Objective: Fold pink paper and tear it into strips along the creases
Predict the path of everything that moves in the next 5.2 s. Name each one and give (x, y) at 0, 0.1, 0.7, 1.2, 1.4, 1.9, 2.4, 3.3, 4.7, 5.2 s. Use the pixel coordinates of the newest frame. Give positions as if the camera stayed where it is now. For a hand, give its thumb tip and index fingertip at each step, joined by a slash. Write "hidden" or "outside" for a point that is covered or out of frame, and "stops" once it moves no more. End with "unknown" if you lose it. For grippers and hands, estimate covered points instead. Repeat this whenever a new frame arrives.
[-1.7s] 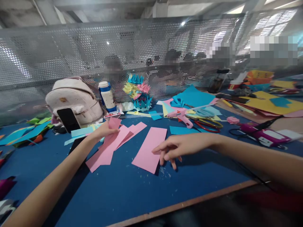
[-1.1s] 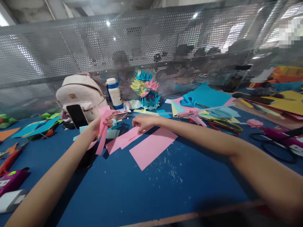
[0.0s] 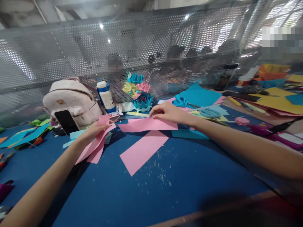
wide pink paper sheet: (143, 151) (143, 151) (143, 151) (143, 151) (143, 151) (143, 151) (143, 151) (145, 154) (151, 157) (154, 156)
bunch of pink paper strips: (97, 143) (97, 141) (91, 134) (92, 140) (93, 139) (93, 138) (120, 134) (124, 132) stops
pink paper strip: (149, 124) (149, 125) (113, 136) (135, 128) (135, 127) (129, 111) (146, 107) (137, 150) (150, 148) (152, 150)
narrow pink paper strip: (135, 127) (134, 128) (121, 129) (124, 136) (124, 136) (137, 131) stops
left hand: (113, 125)/(114, 121) (112, 123)/(113, 120) (104, 119)/(108, 116) (104, 120)/(108, 116) (105, 120)/(108, 116) (106, 119)/(108, 116) (133, 120)/(134, 115) (138, 155)/(132, 146) (132, 153)/(136, 147) (139, 170)/(145, 156)
right hand: (155, 117)/(151, 118) (155, 118)/(151, 118) (127, 121)/(127, 121) (137, 122)/(137, 122) (139, 123)/(137, 123) (138, 112)/(134, 112) (152, 103)/(147, 102) (147, 144)/(141, 139) (163, 141)/(168, 145) unknown

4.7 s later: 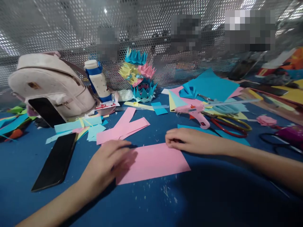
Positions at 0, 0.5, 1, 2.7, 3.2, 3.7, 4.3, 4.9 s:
wide pink paper sheet: (152, 166) (156, 163) (156, 164) (156, 163) (156, 162) (156, 164) (155, 164) (148, 159)
pink paper strip: (151, 155) (153, 153) (153, 153) (153, 152) (153, 152) (153, 153) (152, 153) (146, 150)
left hand: (128, 160)/(134, 151) (136, 181)/(144, 161) (133, 173)/(146, 162) (136, 171)/(147, 161) (136, 169)/(148, 160) (135, 170)/(147, 160) (136, 174)/(148, 162) (128, 151)/(130, 138)

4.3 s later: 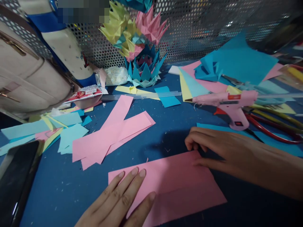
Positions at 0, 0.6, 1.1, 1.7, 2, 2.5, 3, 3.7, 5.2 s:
wide pink paper sheet: (166, 192) (159, 198) (152, 173) (152, 172) (152, 178) stops
pink paper strip: (161, 176) (154, 179) (149, 159) (148, 158) stops
left hand: (137, 221)/(156, 196) (123, 181)/(125, 157) (109, 170)/(99, 170) (109, 171)/(104, 164) (104, 163)/(105, 159) (105, 163)/(105, 161) (106, 163)/(105, 160) stops
right hand: (191, 157)/(191, 151) (190, 161)/(189, 157) (193, 151)/(190, 138) (190, 150)/(187, 138) (189, 154)/(187, 140) (188, 153)/(187, 140) (188, 152)/(186, 139) stops

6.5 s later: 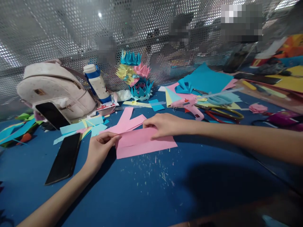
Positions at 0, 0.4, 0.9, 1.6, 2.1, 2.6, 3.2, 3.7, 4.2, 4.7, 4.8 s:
wide pink paper sheet: (145, 144) (145, 144) (144, 144) (136, 153) (132, 153) (133, 152) (140, 151) (144, 143) (147, 143) stops
pink paper strip: (141, 136) (139, 137) hidden hidden (169, 138) (169, 139) hidden hidden (145, 137) stops
left hand: (121, 136)/(119, 137) (121, 139)/(120, 139) (119, 146)/(122, 140) (118, 154)/(124, 150) (108, 167)/(124, 159) (108, 169)/(123, 160) (129, 158)/(128, 152) (124, 144)/(128, 146) (136, 140)/(138, 137) (139, 141)/(136, 140) (139, 141)/(137, 140)
right hand: (152, 138)/(147, 132) (149, 140)/(145, 134) (151, 141)/(147, 136) (155, 148)/(152, 148) (130, 163)/(128, 148) (136, 158)/(133, 146) (151, 157)/(147, 143) (153, 135)/(150, 135) (153, 136)/(152, 135) (154, 127)/(151, 130) (155, 128)/(151, 130)

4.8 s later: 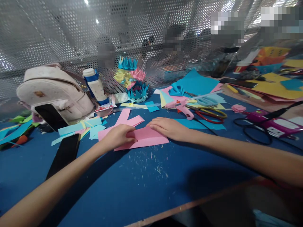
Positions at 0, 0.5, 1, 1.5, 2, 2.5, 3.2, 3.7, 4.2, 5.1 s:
left hand: (136, 139)/(134, 138) (138, 131)/(133, 137) (136, 132)/(136, 136) (132, 136)/(135, 138) (128, 138)/(129, 135) (127, 137)/(128, 130) (126, 137)/(127, 130) (126, 137)/(128, 129) (125, 138)/(127, 131) (123, 140)/(126, 135)
right hand: (150, 126)/(147, 129) (150, 127)/(147, 129) (151, 129)/(148, 131) (157, 134)/(156, 133) (157, 134)/(153, 133) (156, 134)/(154, 133) (163, 127)/(157, 119) (163, 136)/(154, 120) (159, 133)/(159, 130) (148, 137)/(147, 134)

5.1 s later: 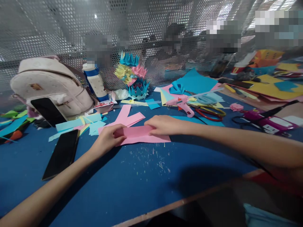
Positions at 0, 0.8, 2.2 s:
wide pink paper sheet: (143, 135) (143, 143) (150, 135)
left hand: (125, 136)/(127, 131) (128, 141)/(130, 140) (143, 134)/(145, 136)
right hand: (150, 133)/(148, 131) (160, 137)/(158, 138) (163, 129)/(156, 125)

